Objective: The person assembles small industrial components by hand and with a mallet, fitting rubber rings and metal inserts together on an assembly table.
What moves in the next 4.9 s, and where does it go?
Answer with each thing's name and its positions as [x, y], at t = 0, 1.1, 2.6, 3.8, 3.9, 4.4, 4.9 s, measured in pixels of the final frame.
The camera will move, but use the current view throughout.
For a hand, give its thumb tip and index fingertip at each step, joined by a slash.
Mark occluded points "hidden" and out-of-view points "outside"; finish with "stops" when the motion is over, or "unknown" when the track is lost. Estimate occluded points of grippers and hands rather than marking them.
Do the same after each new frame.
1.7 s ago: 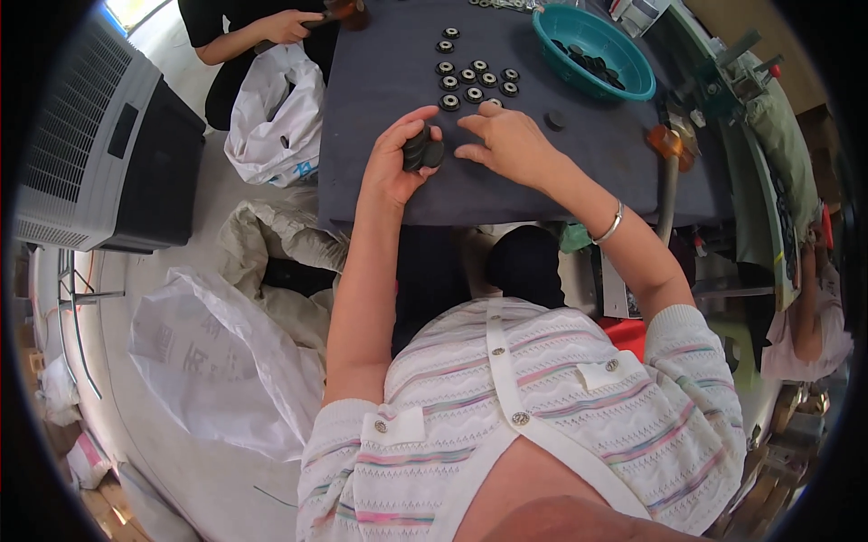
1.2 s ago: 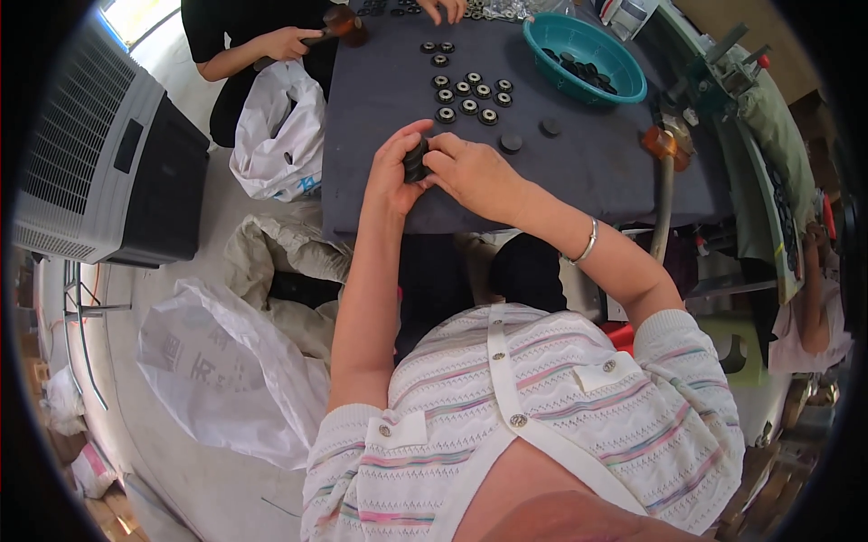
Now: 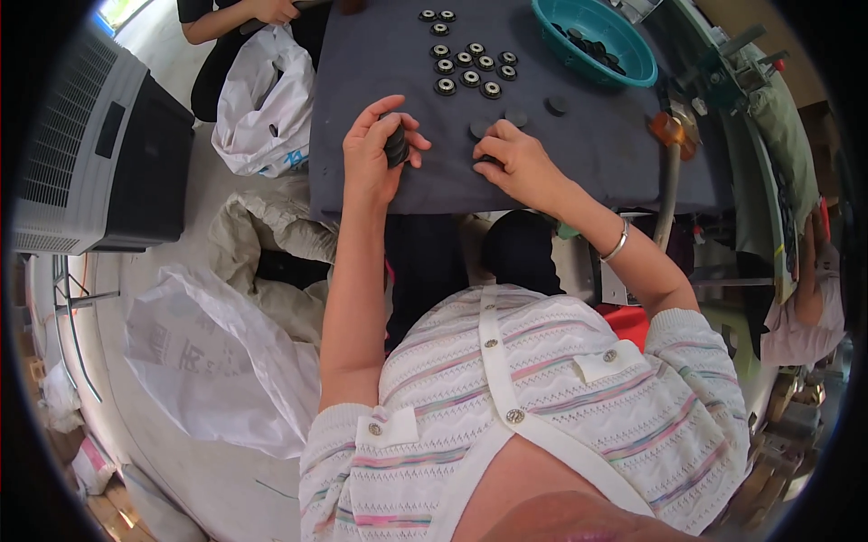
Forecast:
stack of black round caps: [395, 145] [399, 144] [393, 140] [396, 145] [395, 146] [398, 144] [407, 157]
black round cap: [486, 160] [443, 83] [440, 95] stops
left hand: [395, 115]/[403, 99] [399, 115]/[407, 100] [396, 115]/[412, 96] [394, 126]/[410, 103] [394, 126]/[410, 103] [404, 122]/[422, 100] [418, 132]/[433, 96]
right hand: [484, 172]/[479, 157] [449, 91]/[440, 75] [539, 128]/[539, 106] [522, 99]/[539, 71] [521, 99]/[536, 70] [484, 104]/[480, 76] [423, 143]/[409, 126]

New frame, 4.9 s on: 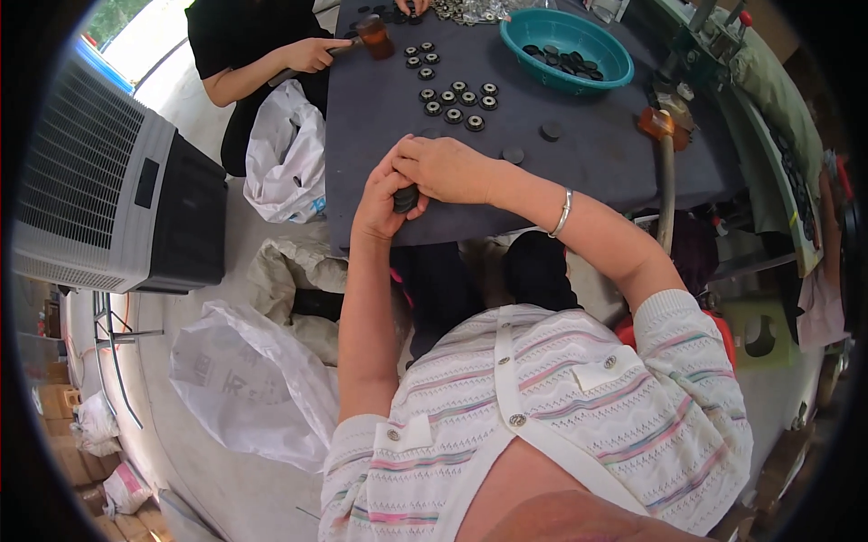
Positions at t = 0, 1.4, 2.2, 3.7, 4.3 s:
left hand: [410, 173]/[421, 139] [389, 153]/[414, 153] [407, 153]/[428, 156] [403, 152]/[418, 143] [400, 149]/[412, 139]
right hand: [418, 182]/[403, 169] [481, 141]/[480, 127] [420, 172]/[420, 157] [502, 124]/[502, 109] [408, 182]/[411, 162]

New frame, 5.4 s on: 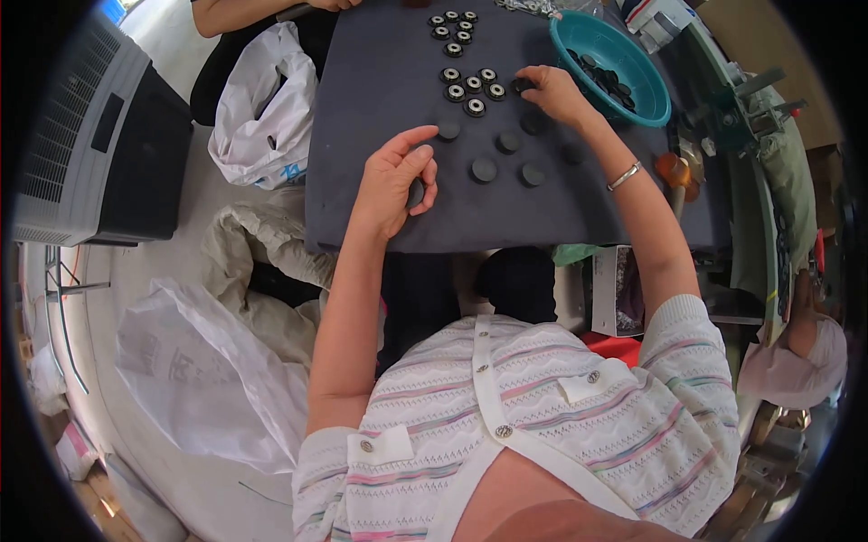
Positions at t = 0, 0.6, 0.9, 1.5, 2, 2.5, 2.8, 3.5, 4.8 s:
black round cap: [521, 85] [519, 85] [518, 83] [541, 92] stops
black round cap: hidden hidden hidden hidden [454, 178] [478, 103] [474, 104] hidden [480, 112]
left hand: [429, 148]/[437, 133] [430, 148]/[438, 133] [426, 147]/[436, 134] [388, 122]/[423, 123] [403, 148]/[419, 140] [426, 169]/[426, 153] [424, 170]/[424, 154] [428, 173]/[426, 158] [396, 156]/[399, 145]
right hand: [524, 93]/[518, 74] [517, 89]/[514, 75] [515, 91]/[523, 80] [414, 193]/[402, 160] [460, 181]/[448, 153] [482, 111]/[472, 90] [480, 114]/[470, 93] [474, 118]/[475, 103] [795, 255]/[793, 258]

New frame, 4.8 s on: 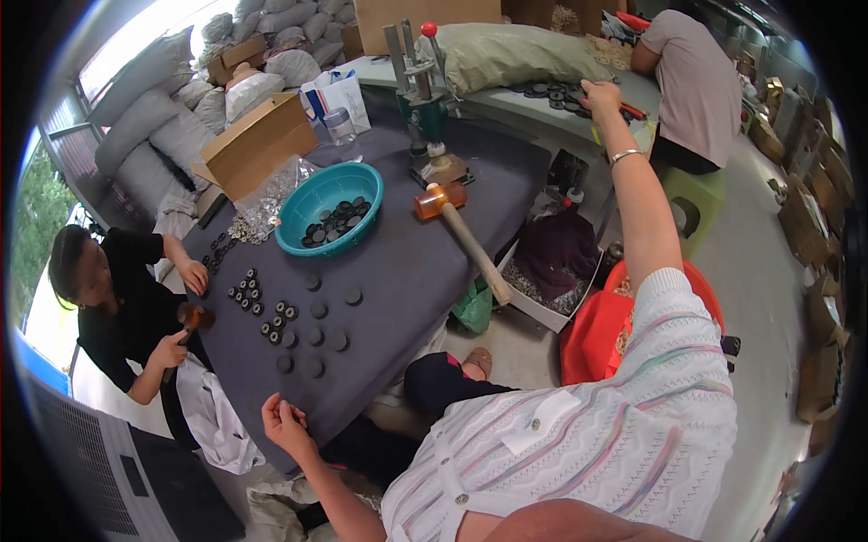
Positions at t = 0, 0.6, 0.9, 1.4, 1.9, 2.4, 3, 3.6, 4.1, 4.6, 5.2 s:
mallet with amber head and wooden handle: [461, 233] [461, 233] [461, 233] [461, 233] [461, 233] [461, 233] [461, 233] [461, 218] [429, 237] [375, 273] [373, 287]
black round cap: hidden [305, 407] [325, 405] [317, 373] [291, 307] [292, 310] [298, 310] stops
left hand: [283, 400]/[279, 393] [263, 399]/[279, 374] [281, 392]/[297, 366] [282, 402]/[290, 389] [296, 398]/[292, 395] [298, 401]/[292, 397] [298, 401]/[294, 397] [261, 353]/[257, 343] [273, 332]/[270, 320] [278, 329]/[276, 316] [279, 328]/[278, 319]
right hand: [582, 81]/[586, 84] [378, 297]/[362, 282] [344, 407]/[317, 397] [327, 383]/[319, 367] [304, 311]/[287, 301] [307, 311]/[291, 303] [311, 315]/[295, 302] [472, 238]/[481, 222] [448, 276]/[439, 241] [419, 293]/[366, 275] [410, 295]/[358, 276]

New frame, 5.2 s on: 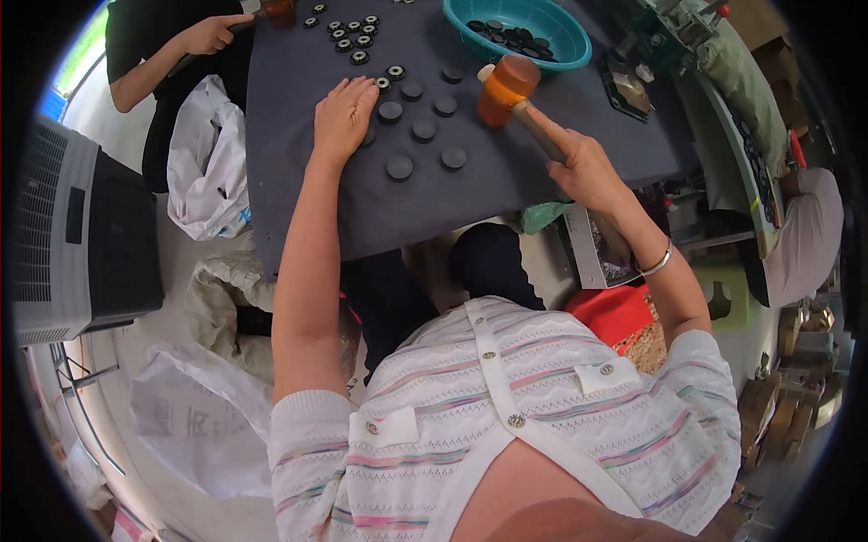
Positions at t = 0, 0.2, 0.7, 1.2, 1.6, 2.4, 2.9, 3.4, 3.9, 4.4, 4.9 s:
mallet with amber head and wooden handle: [534, 127] [512, 92] [486, 111] [449, 89] [482, 69] [503, 64] [437, 114] [433, 106] [402, 137] [411, 129] [471, 124]
left hand: [373, 90]/[371, 81] [372, 88]/[368, 78] [372, 86]/[370, 78] [371, 87]/[368, 79] [370, 83]/[369, 78] [368, 84]/[366, 79] [360, 81]/[366, 80] [347, 77]/[357, 74] [305, 71]/[333, 63] [292, 77]/[323, 66] [294, 77]/[322, 69]
right hand: [560, 165]/[531, 106] [532, 137]/[507, 72] [517, 143]/[481, 91] [483, 114]/[442, 61] [498, 96]/[466, 45] [519, 99]/[489, 46] [479, 147]/[433, 97] [469, 137]/[421, 89] [451, 160]/[397, 113] [451, 154]/[402, 103] [508, 161]/[466, 102]

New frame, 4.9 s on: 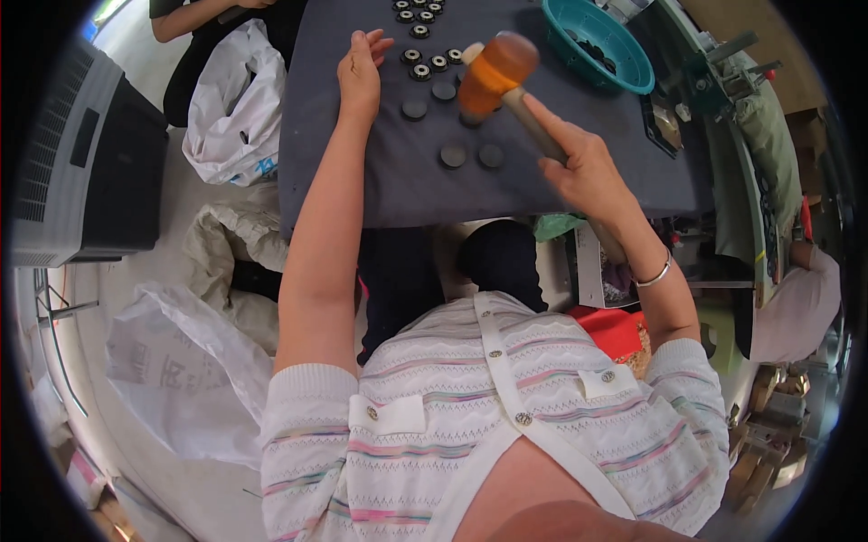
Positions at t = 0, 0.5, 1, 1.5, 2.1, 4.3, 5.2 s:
mallet with amber head and wooden handle: [529, 119] [515, 136] [517, 134] [540, 179] [535, 175] [630, 164] [630, 164]
black round cap: [414, 108] [414, 108] [414, 108] [414, 108] [414, 108] [414, 108] [429, 88]
left hand: [356, 32]/[382, 32] [361, 30]/[384, 31] [359, 32]/[381, 32] [359, 32]/[382, 33] [357, 33]/[380, 33] [482, 156]/[477, 134] [441, 94]/[436, 75]
right hand: [554, 163]/[528, 98] [542, 178]/[516, 117] [549, 173]/[522, 114] [566, 221]/[537, 162] [563, 216]/[535, 155] [514, 133]/[520, 115] [497, 74]/[501, 62]

